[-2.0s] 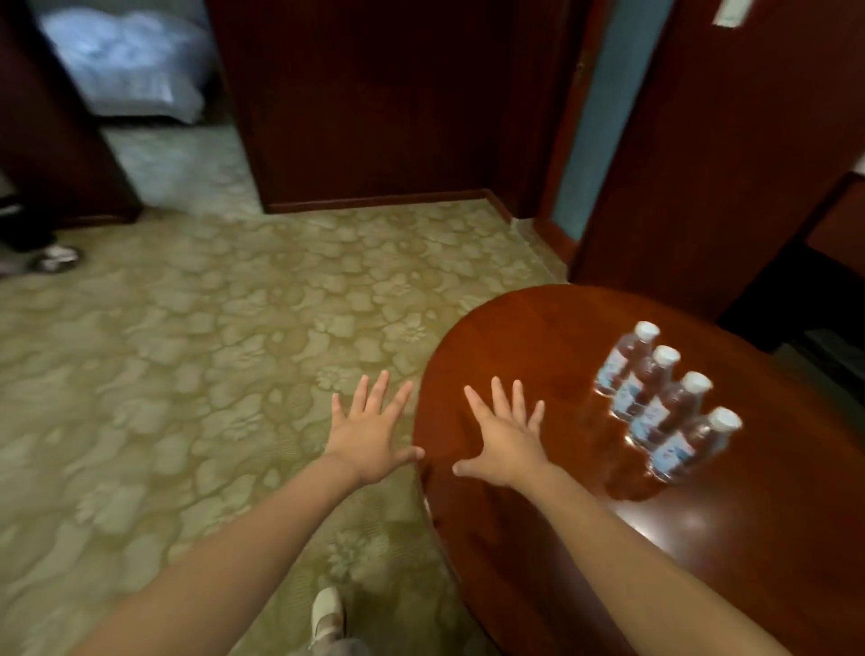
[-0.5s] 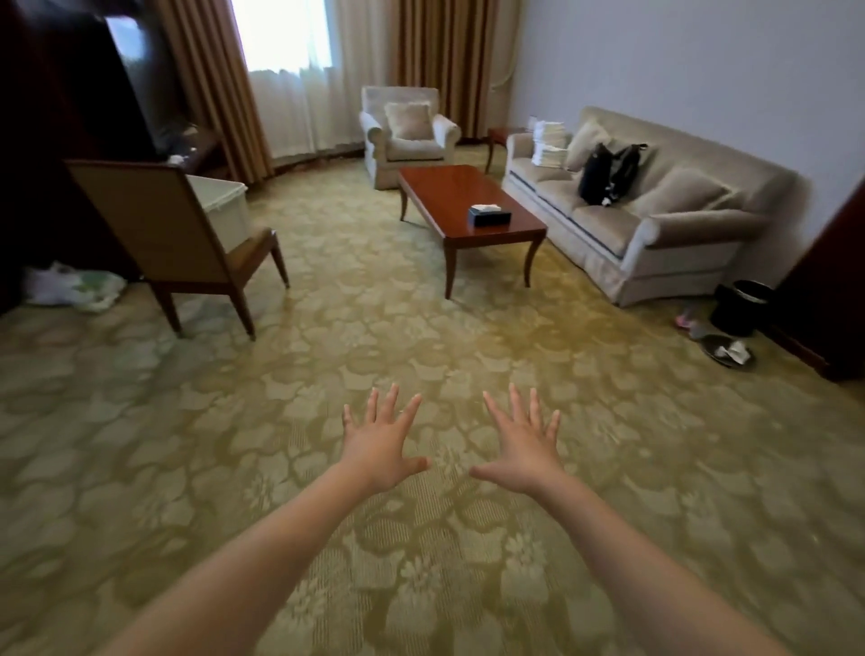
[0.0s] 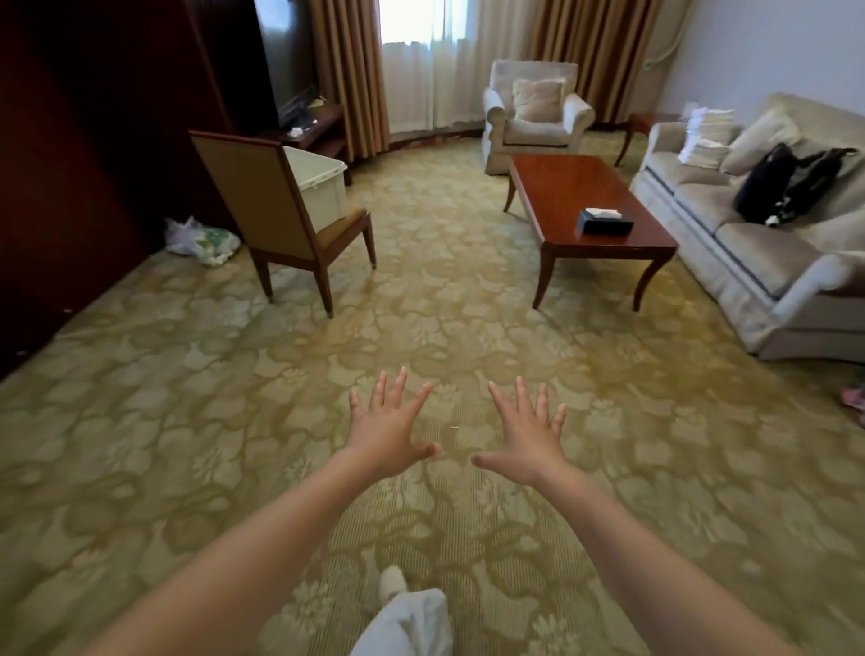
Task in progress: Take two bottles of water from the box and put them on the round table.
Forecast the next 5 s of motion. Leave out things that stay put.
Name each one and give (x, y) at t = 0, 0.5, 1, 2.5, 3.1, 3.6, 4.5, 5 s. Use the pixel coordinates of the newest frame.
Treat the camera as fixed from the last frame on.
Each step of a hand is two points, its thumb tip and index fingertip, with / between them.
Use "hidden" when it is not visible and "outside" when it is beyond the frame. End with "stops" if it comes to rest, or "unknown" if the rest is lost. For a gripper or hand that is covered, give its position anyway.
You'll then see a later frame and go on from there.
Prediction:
clear water bottle with white cap: hidden hidden hidden (314, 191) (314, 191) (314, 191) (314, 193) (301, 178)
left hand: (443, 444)/(428, 376) (423, 293)/(414, 251) (446, 226)/(432, 197) (370, 149)/(352, 135) (332, 145)/(311, 140) (315, 163)/(295, 166) (309, 185)/(295, 197) (293, 178)/(296, 187)
right hand: (469, 453)/(493, 376) (444, 297)/(459, 251) (462, 229)/(466, 194) (382, 146)/(370, 126) (340, 142)/(322, 128) (322, 158)/(305, 151) (321, 191)/(312, 195) (302, 176)/(296, 184)

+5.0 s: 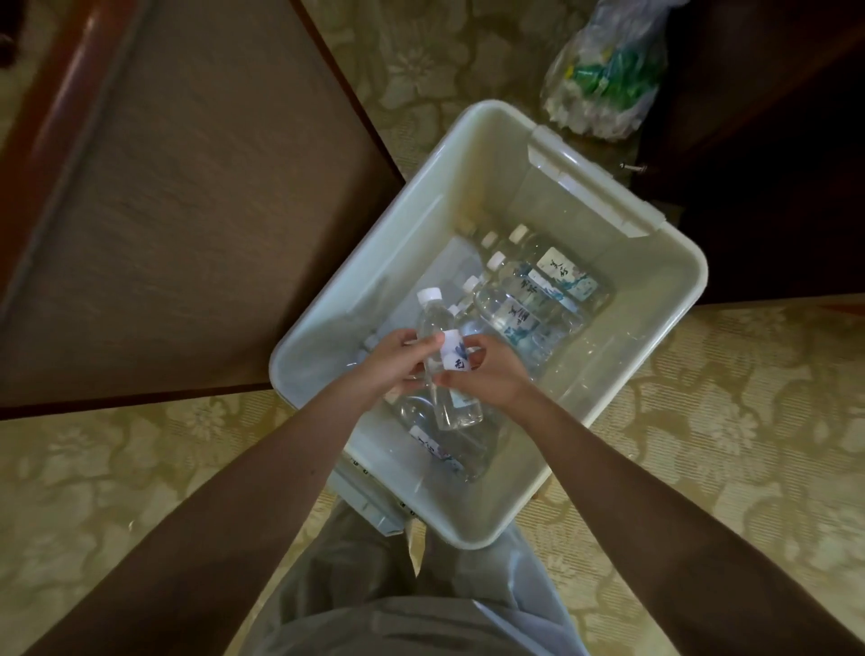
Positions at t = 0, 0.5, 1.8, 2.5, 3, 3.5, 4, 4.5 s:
clear water bottle with white cap: (450, 363) (418, 335) (386, 333) (342, 357) (247, 512) outside outside outside
clear water bottle with white cap: (443, 438) (443, 438) (437, 407) (445, 360) (344, 492) outside outside outside
left hand: (443, 337)/(436, 340) (419, 320)/(423, 309) (387, 308)/(400, 298) (329, 320)/(369, 332) (246, 495)/(277, 456) outside outside unknown
right hand: (433, 374)/(457, 339) (426, 357)/(434, 329) (424, 407)/(455, 379) (446, 361)/(447, 340) (343, 489)/(349, 438) outside outside outside

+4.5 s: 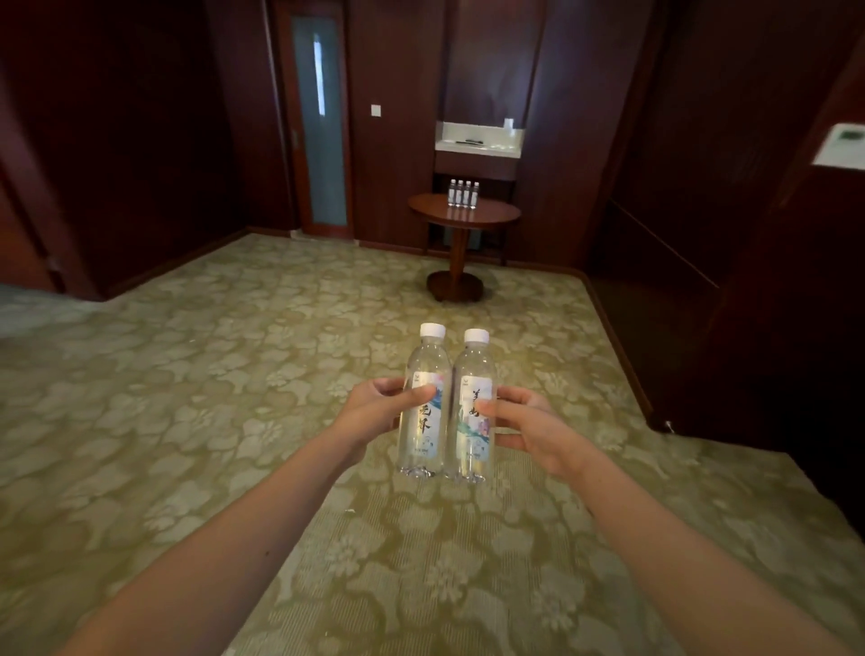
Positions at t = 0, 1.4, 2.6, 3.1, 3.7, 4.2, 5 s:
clear water bottle with white cap: (426, 404) (409, 250) (434, 194) (456, 187) (485, 177) (495, 174) (498, 187)
clear water bottle with white cap: (473, 408) (430, 251) (447, 194) (467, 188) (495, 180) (504, 178) (505, 189)
left hand: (436, 392)/(422, 384) (413, 240)/(411, 247) (436, 191)/(436, 192) (458, 185)/(457, 184) (487, 176)/(486, 174) (496, 175)/(495, 170) (498, 187)/(495, 187)
right hand: (474, 409)/(473, 396) (431, 255)/(438, 254) (447, 197)/(451, 197) (468, 192)/(470, 191) (496, 183)/(497, 181) (504, 179)/(507, 179) (505, 193)/(507, 190)

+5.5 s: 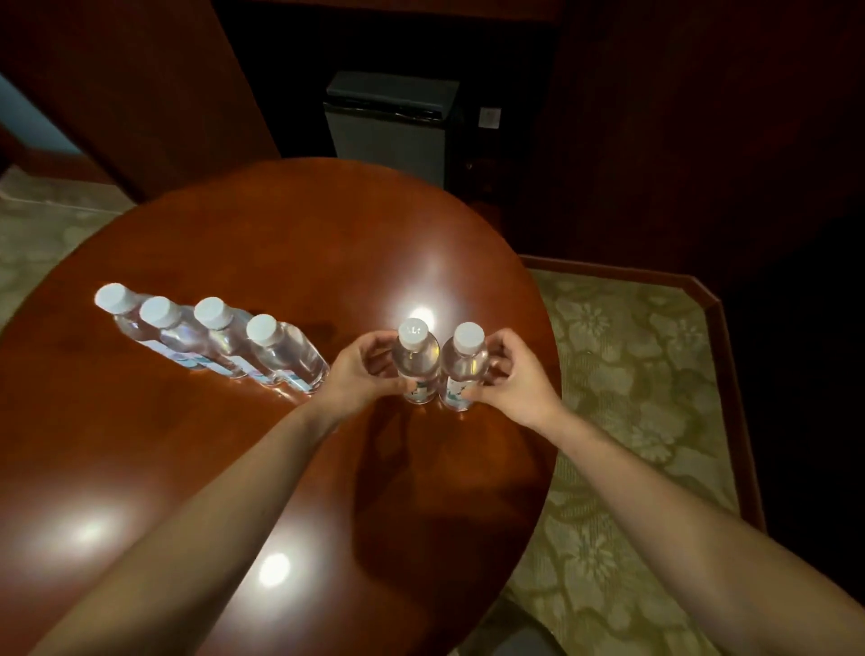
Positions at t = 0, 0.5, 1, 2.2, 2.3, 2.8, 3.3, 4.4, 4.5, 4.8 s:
clear water bottle with white cap: (418, 365) (404, 393) (407, 385) (313, 382) (315, 380) (308, 385) (261, 459) stops
clear water bottle with white cap: (462, 369) (452, 406) (451, 397) (349, 394) (349, 393) (353, 394) (316, 468) stops
left hand: (406, 396)/(401, 345) (417, 363)/(423, 317) (413, 352)/(406, 337) (320, 349)/(324, 316) (320, 346)/(324, 315) (317, 357)/(331, 298) (275, 467)/(242, 365) outside outside outside
right hand: (469, 400)/(483, 360) (460, 389)/(462, 372) (466, 373)/(460, 353) (363, 367)/(363, 367) (365, 364)/(362, 364) (347, 376)/(368, 301) (316, 465)/(332, 362) outside outside outside

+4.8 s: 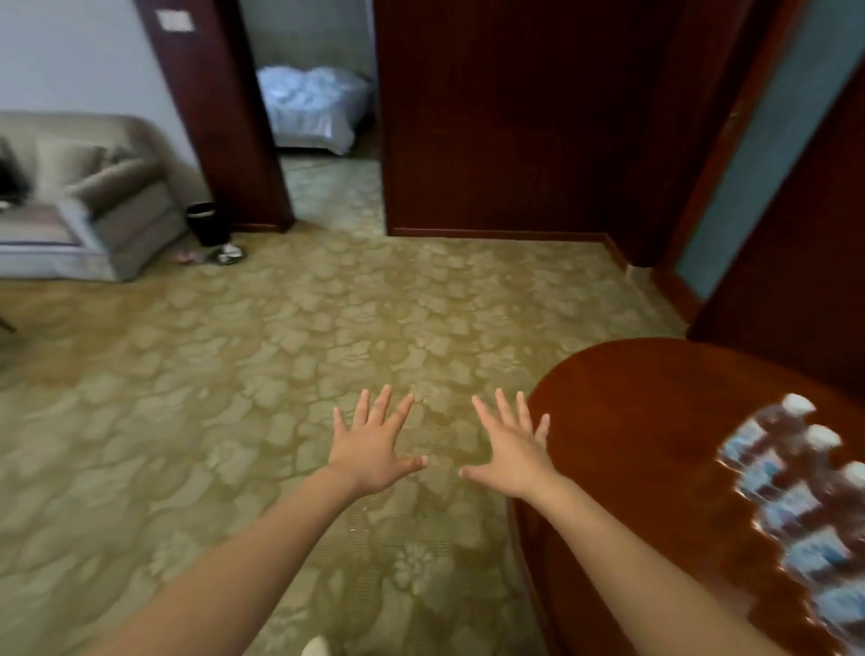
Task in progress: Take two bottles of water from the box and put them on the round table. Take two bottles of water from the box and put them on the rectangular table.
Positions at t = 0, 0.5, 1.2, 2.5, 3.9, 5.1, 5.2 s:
left hand: (431, 455)/(410, 389) (133, 453)/(96, 398) outside outside outside outside outside
right hand: (454, 468)/(475, 389) (162, 454)/(170, 373) outside outside outside unknown

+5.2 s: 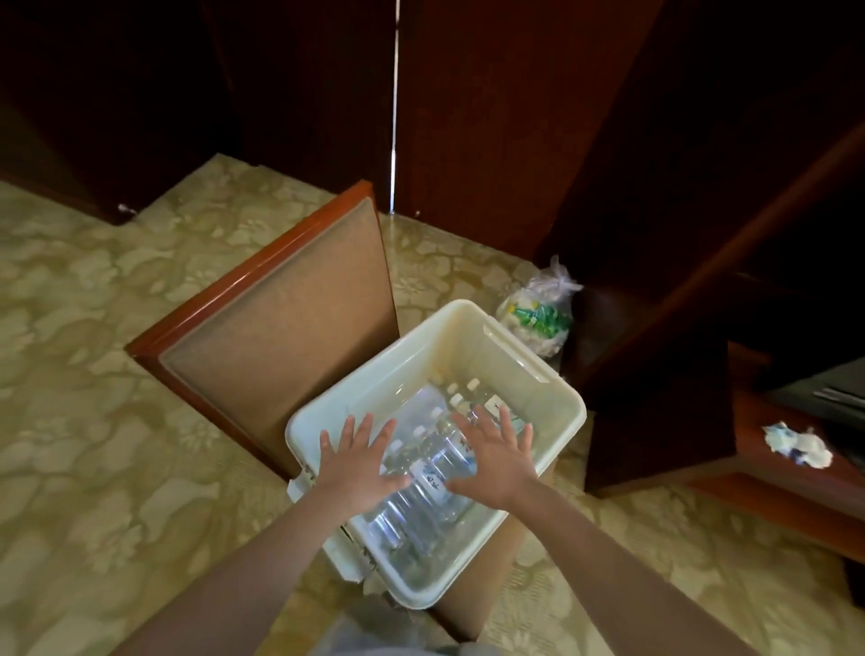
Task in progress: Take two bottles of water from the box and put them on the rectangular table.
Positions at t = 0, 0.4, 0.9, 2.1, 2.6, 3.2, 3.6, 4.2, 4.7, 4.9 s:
clear water bottle with white cap: hidden hidden (413, 487) (411, 512) (414, 496) (416, 500) (418, 470) (399, 524) outside outside
clear water bottle with white cap: (427, 483) (427, 483) (427, 483) (426, 479) (436, 471) (438, 477) (444, 445) (420, 468) outside outside
left hand: (410, 473)/(389, 414) (399, 468)/(371, 417) (406, 451)/(362, 419) (395, 475)/(376, 457) (414, 486)/(400, 460) (421, 495)/(391, 469) (425, 462)/(386, 442) (378, 514)/(336, 518) outside unknown
right hand: (445, 477)/(456, 405) (434, 460)/(429, 394) (433, 439)/(406, 394) (418, 470)/(380, 450) (428, 464)/(411, 449) (447, 482)/(421, 463) (436, 443)/(431, 436) (393, 466)/(373, 447) outside outside

